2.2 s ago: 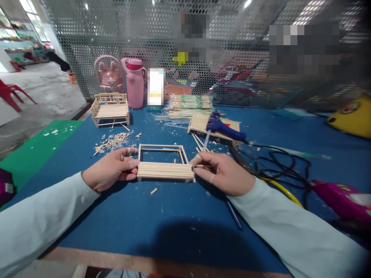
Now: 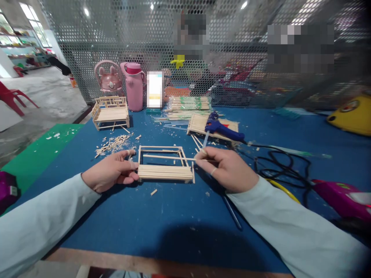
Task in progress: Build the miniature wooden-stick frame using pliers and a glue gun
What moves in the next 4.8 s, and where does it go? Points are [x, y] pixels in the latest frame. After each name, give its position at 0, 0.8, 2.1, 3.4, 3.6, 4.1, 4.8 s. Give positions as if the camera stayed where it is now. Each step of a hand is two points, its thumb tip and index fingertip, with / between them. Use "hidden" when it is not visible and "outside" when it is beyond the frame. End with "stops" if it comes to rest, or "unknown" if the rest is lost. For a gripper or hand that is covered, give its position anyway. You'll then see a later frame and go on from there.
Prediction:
thin wooden stick: [171, 158] [168, 162] [192, 166] [174, 144] [174, 145] [179, 150] [187, 157]
dark blue-handled pliers: [231, 208] hidden [259, 136] [220, 175] [215, 179] [201, 177] [202, 185]
left hand: [140, 165]/[138, 153] [182, 167]/[175, 172] [178, 168]/[178, 171] [168, 151]/[164, 170] [169, 153]/[164, 174] [172, 157]/[163, 181] [185, 167]/[174, 196]
right hand: [196, 160]/[198, 166] [190, 167]/[184, 170] [270, 150]/[259, 144] [224, 189]/[199, 154] [216, 188]/[190, 156] [212, 189]/[183, 163] [212, 195]/[192, 165]

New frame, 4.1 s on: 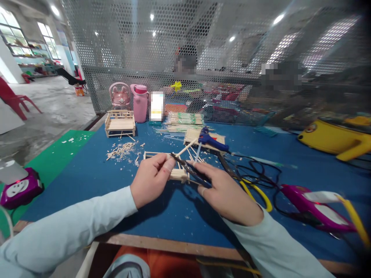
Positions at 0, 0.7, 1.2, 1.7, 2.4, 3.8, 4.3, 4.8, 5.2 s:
half-slatted wooden stick frame: [171, 168] [171, 168] [171, 168] [171, 168] [171, 168] [171, 168] [164, 163] stops
thin wooden stick: [179, 154] [184, 159] hidden hidden hidden [165, 166] stops
dark blue-handled pliers: [193, 171] [193, 178] [219, 166] [225, 184] hidden hidden hidden hidden hidden
left hand: [173, 158]/[167, 175] [182, 165]/[174, 186] [184, 175]/[179, 191] [157, 156]/[165, 148] [173, 163]/[183, 148] [147, 156]/[144, 154] [147, 162]/[147, 157] [147, 163]/[144, 155] [148, 163]/[144, 154]
right hand: [201, 184]/[181, 165] [202, 190]/[188, 167] [225, 180]/[218, 164] [222, 189]/[224, 172] [188, 173]/[190, 172] [185, 165]/[186, 171] [185, 168]/[185, 172] [187, 177]/[181, 166] [186, 175]/[181, 170]

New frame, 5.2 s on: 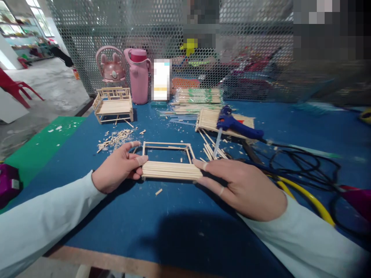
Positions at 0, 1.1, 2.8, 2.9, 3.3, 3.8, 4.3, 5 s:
thin wooden stick: [170, 162] [181, 165] [184, 165] [184, 164] [181, 159] [144, 140] [143, 141] [131, 129]
blue hot glue gun: [235, 124] [235, 124] [260, 107] [261, 106] [281, 143] [249, 156] [252, 154] [191, 137]
left hand: [147, 157]/[144, 144] [170, 180]/[181, 168] [171, 178]/[182, 166] [172, 178]/[181, 166] [167, 160]/[178, 155] [137, 147]/[138, 139] [136, 146]/[135, 139] [128, 137]/[129, 131]

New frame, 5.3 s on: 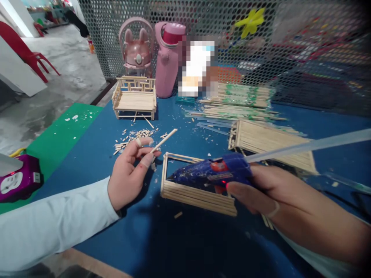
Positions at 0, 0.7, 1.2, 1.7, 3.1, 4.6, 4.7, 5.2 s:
thin wooden stick: [161, 144] [165, 146] [214, 195] [209, 190] [197, 186] stops
blue hot glue gun: [216, 172] [249, 176] [286, 140] [292, 146] stops
left hand: [153, 153]/[151, 143] [157, 156]/[158, 149] [185, 187]/[198, 201] [193, 187]/[194, 198] [176, 178]/[164, 182] [169, 194]/[166, 183] [169, 195]/[165, 183] [168, 190]/[160, 178]
right hand: [220, 178]/[224, 194] [246, 185]/[247, 194] [292, 145]/[292, 140] [299, 189]/[284, 177] [232, 211]/[231, 197] [232, 209]/[233, 198] [234, 209]/[231, 191] [235, 210]/[222, 194]

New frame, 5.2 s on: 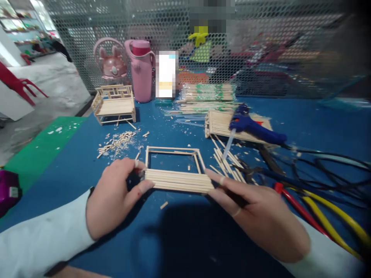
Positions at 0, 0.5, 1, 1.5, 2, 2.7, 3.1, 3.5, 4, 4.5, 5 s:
half-slatted wooden stick frame: [176, 171] [175, 170] [175, 171] [169, 169] [170, 169] [176, 164] [183, 166] [177, 170] stops
left hand: [149, 179]/[142, 170] [147, 177]/[145, 151] [149, 178]/[151, 160] [147, 179]/[150, 155] [148, 180]/[154, 168] [152, 170]/[146, 154] [149, 169]/[146, 162] [154, 174]/[144, 166] [151, 171]/[144, 164] [153, 180]/[152, 174] [151, 180]/[152, 176]
right hand: [211, 186]/[201, 176] [210, 185]/[200, 171] [210, 188]/[209, 162] [170, 203]/[166, 172] [170, 228]/[170, 169] [205, 179]/[213, 184] [231, 181]/[224, 185] [212, 174]/[220, 190] [255, 164]/[263, 171] [232, 162]/[233, 166] [223, 159]/[225, 167]

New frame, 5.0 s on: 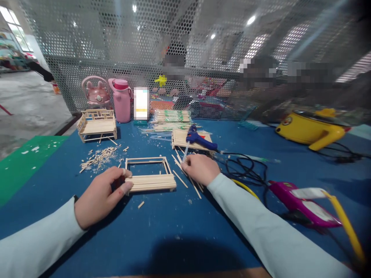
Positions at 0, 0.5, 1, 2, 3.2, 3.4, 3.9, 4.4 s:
half-slatted wooden stick frame: [150, 175] [149, 175] [149, 176] [146, 175] [143, 173] stops
long wooden stick: hidden [187, 180] [186, 182] [188, 215] [155, 172] [155, 173] [164, 173] [165, 172]
left hand: [131, 182]/[132, 180] [130, 180]/[129, 169] [132, 180]/[128, 167] [128, 177]/[128, 167] [125, 173]/[126, 166] stops
right hand: [184, 164]/[187, 170] [190, 185]/[184, 178] [196, 197]/[191, 198] [203, 220]/[184, 221] [152, 170]/[143, 177] [152, 170]/[143, 177] [152, 171]/[145, 172] [147, 186]/[138, 176]

